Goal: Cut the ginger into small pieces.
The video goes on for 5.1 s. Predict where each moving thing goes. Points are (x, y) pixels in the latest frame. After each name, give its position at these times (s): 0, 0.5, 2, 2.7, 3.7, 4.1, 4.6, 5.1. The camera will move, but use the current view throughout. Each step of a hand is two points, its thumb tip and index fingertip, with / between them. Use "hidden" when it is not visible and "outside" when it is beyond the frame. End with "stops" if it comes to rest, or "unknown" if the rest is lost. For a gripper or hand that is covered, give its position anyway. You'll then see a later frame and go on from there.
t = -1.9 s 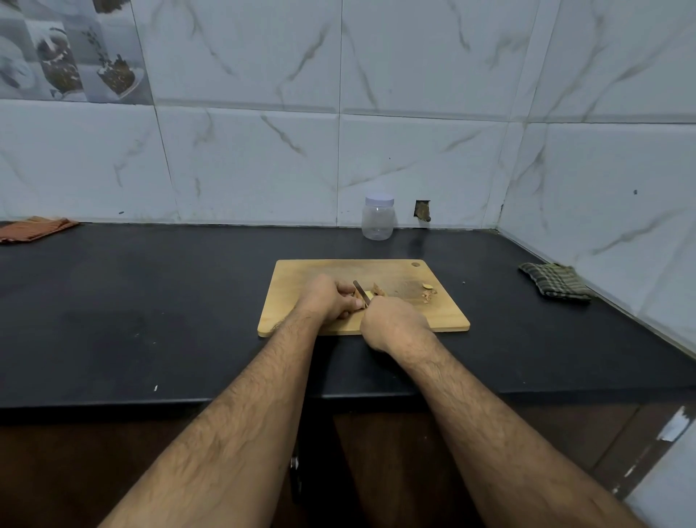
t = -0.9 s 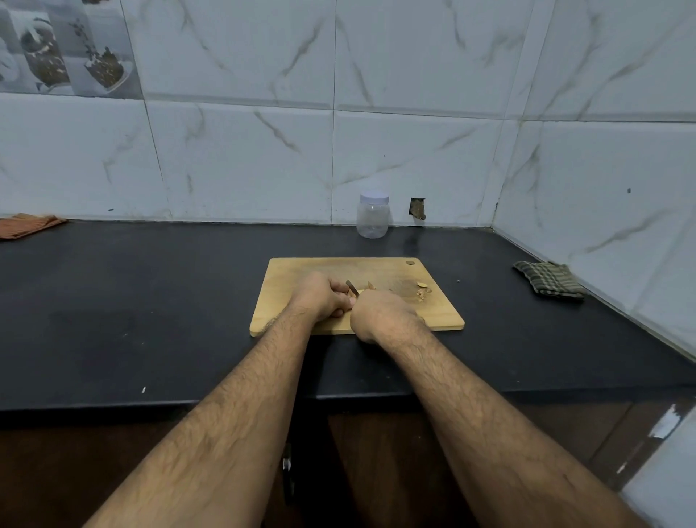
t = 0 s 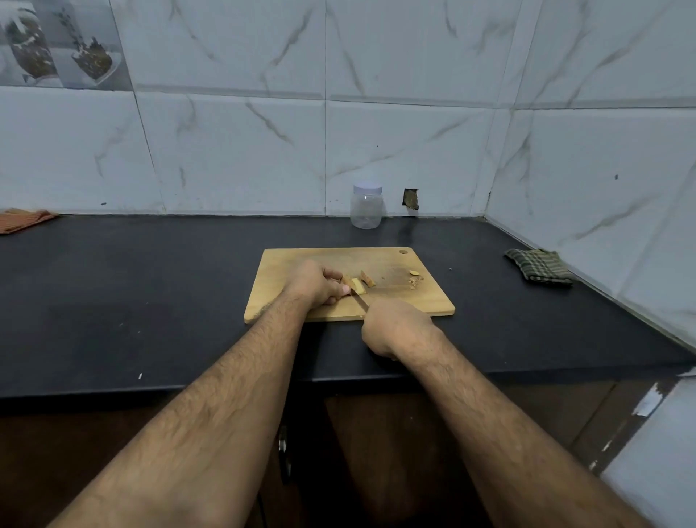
yellow-handled knife: (363, 305) (366, 293) (351, 287) (348, 283) (368, 307) (356, 286) stops
right hand: (376, 327)/(373, 329) (379, 315)/(376, 316) (368, 307)/(363, 305) (365, 307)/(360, 299) (381, 328)/(380, 331) (373, 307)/(368, 308) stops

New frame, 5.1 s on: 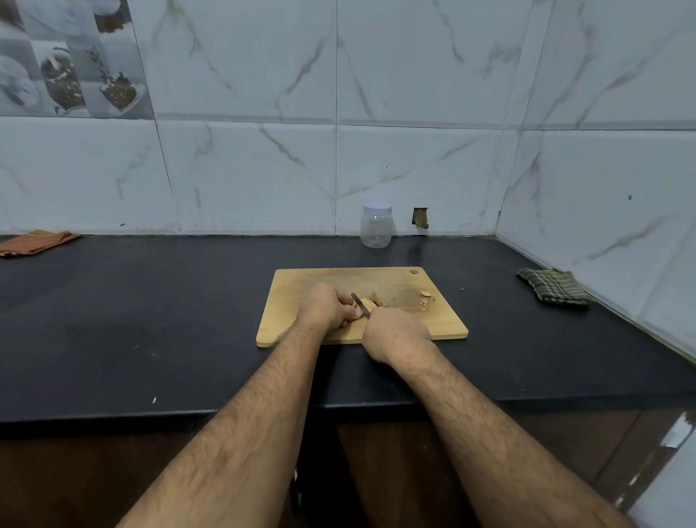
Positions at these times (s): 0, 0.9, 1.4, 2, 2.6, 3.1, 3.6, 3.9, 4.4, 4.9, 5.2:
yellow-handled knife: (364, 310) (370, 309) (369, 310) (369, 312) (366, 311) (364, 309) (363, 309) (360, 305) (372, 322) (379, 323) (377, 320)
right hand: (381, 328)/(377, 326) (383, 327)/(379, 330) (387, 330)/(382, 328) (378, 325)/(378, 325) (381, 329)/(377, 327) (378, 326)/(375, 326) (377, 325)/(375, 325) (382, 334)/(372, 313) (390, 348)/(386, 349) (394, 345)/(391, 345) (391, 339)/(389, 337)

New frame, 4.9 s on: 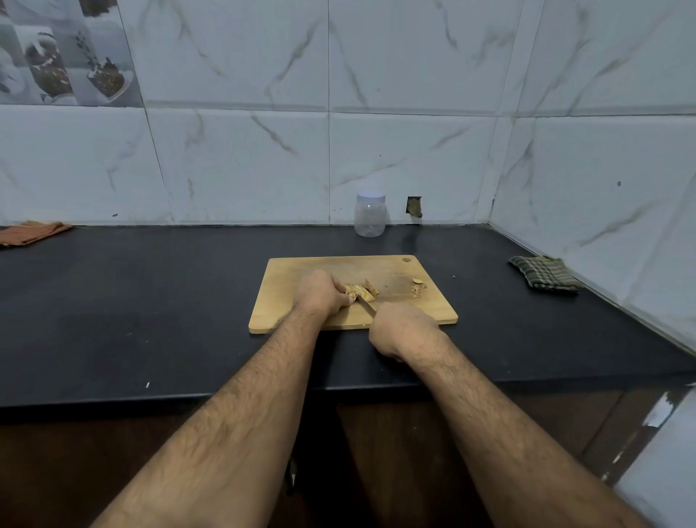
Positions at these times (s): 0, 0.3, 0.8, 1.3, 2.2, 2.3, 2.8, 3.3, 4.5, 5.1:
left hand: (353, 298)/(348, 295) (352, 299)/(348, 294) (342, 292)/(342, 290) (343, 288)/(343, 292) (335, 289)/(334, 292) (336, 290)/(333, 295) (345, 292)/(348, 293) (341, 293)/(345, 295) (340, 291)/(344, 300) (347, 293)/(350, 296)
right hand: (384, 330)/(382, 331) (382, 325)/(380, 323) (386, 320)/(381, 324) (381, 314)/(381, 325) (379, 324)/(381, 335) (380, 321)/(382, 331) (382, 320)/(384, 332) (378, 320)/(379, 330) (368, 330)/(368, 337) (386, 311)/(386, 325)

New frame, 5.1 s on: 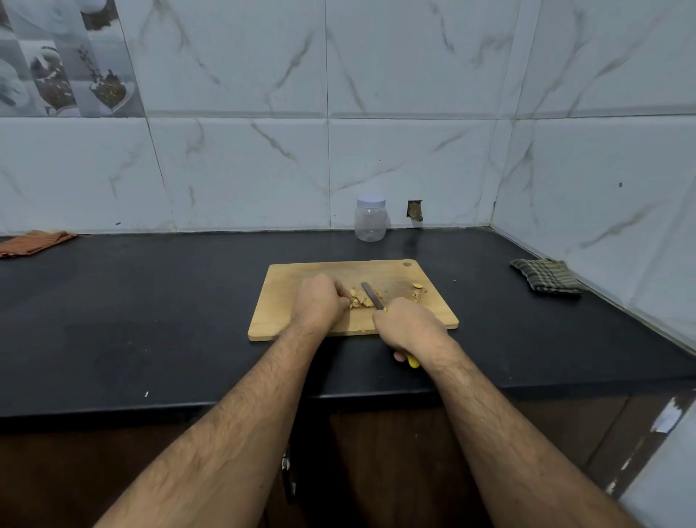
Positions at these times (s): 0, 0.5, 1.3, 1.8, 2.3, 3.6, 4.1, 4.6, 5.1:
yellow-handled knife: (380, 307) (401, 295) (453, 293) (400, 302) (374, 311) (385, 306) (388, 308) (377, 318) (365, 320)
ginger root: hidden hidden (317, 293) (332, 277) (339, 300) (347, 295) (352, 298) (348, 300) (344, 300)
left hand: (347, 299)/(349, 301) (350, 296)/(355, 300) (407, 285)/(412, 284) (331, 285)/(337, 280) (336, 299)/(340, 299) (343, 288)/(346, 292) (354, 300)/(354, 299) (346, 302)/(348, 299) (343, 309)/(339, 307)
right hand: (385, 316)/(385, 331) (402, 307)/(399, 318) (458, 309)/(454, 305) (409, 314)/(404, 315) (381, 321)/(378, 327) (389, 315)/(385, 316) (392, 314)/(389, 318) (384, 327)/(382, 336) (369, 328)/(370, 339)

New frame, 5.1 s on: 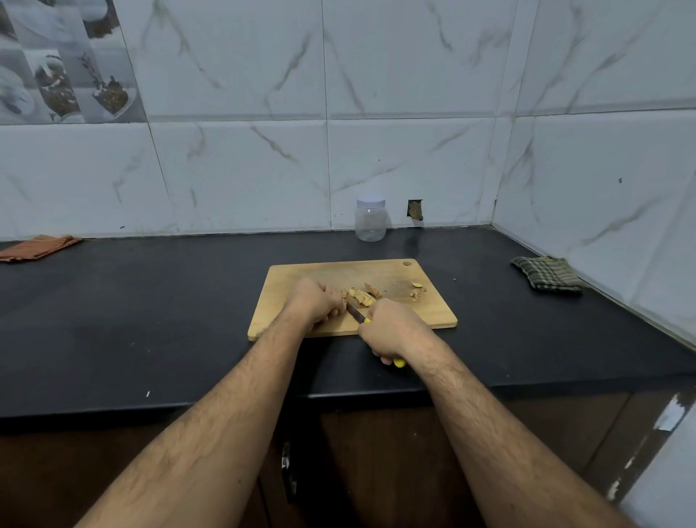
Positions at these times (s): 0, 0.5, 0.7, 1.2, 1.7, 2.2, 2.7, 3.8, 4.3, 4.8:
yellow-handled knife: (363, 319) (366, 315) (367, 315) (364, 315) (362, 316) (359, 315) (355, 306) (378, 315) stops
left hand: (342, 309)/(338, 307) (346, 307)/(345, 303) (345, 306)/(346, 304) (344, 307)/(346, 307) (345, 308)/(347, 309) (345, 308)/(348, 309) (346, 306)/(349, 310) (345, 294)/(344, 293) (358, 302)/(350, 304) (348, 307)/(346, 310)
right hand: (367, 328)/(368, 338) (369, 325)/(369, 332) (372, 326)/(369, 336) (369, 326)/(368, 331) (368, 325)/(364, 326) (367, 323)/(364, 323) (369, 318)/(363, 318) (387, 328)/(384, 326) stops

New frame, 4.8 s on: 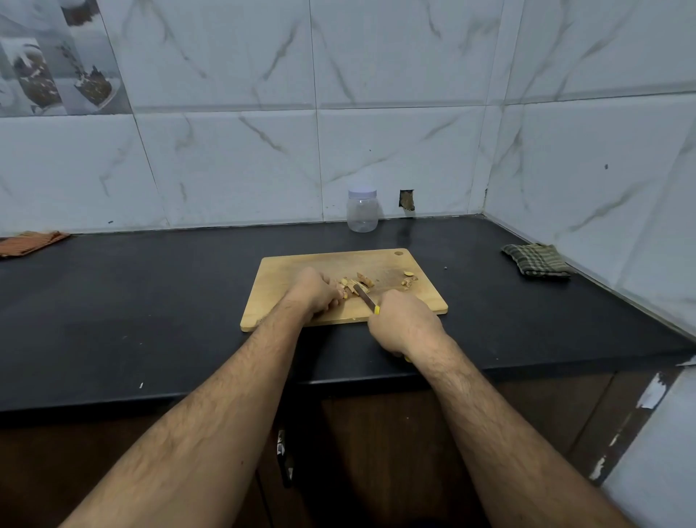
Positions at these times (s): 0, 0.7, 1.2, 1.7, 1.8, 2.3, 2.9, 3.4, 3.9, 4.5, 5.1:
yellow-handled knife: (373, 306) (378, 307) (376, 308) (390, 298) (408, 290) (447, 289) (401, 286) (370, 293) (391, 288) (394, 288) (357, 301)
ginger root: (337, 292) hidden hidden hidden (306, 284) (306, 284) (308, 280) (309, 277) (305, 278) (300, 280) hidden
left hand: (340, 296)/(338, 299) (333, 285)/(330, 297) (336, 286)/(333, 295) (350, 288)/(344, 287) (366, 289)/(362, 286) (402, 272)/(411, 276) (335, 248)/(337, 249) (318, 276)/(304, 268) (325, 263)/(316, 256) (378, 278)/(363, 266) (342, 307)/(327, 289)
right hand: (381, 318)/(377, 316) (382, 319)/(381, 323) (381, 318)/(380, 323) (395, 307)/(391, 306) (414, 301)/(410, 300) (450, 302)/(446, 304) (407, 295)/(402, 293) (378, 305)/(368, 290) (401, 297)/(395, 291) (398, 294)/(396, 294) (368, 309)/(362, 309)

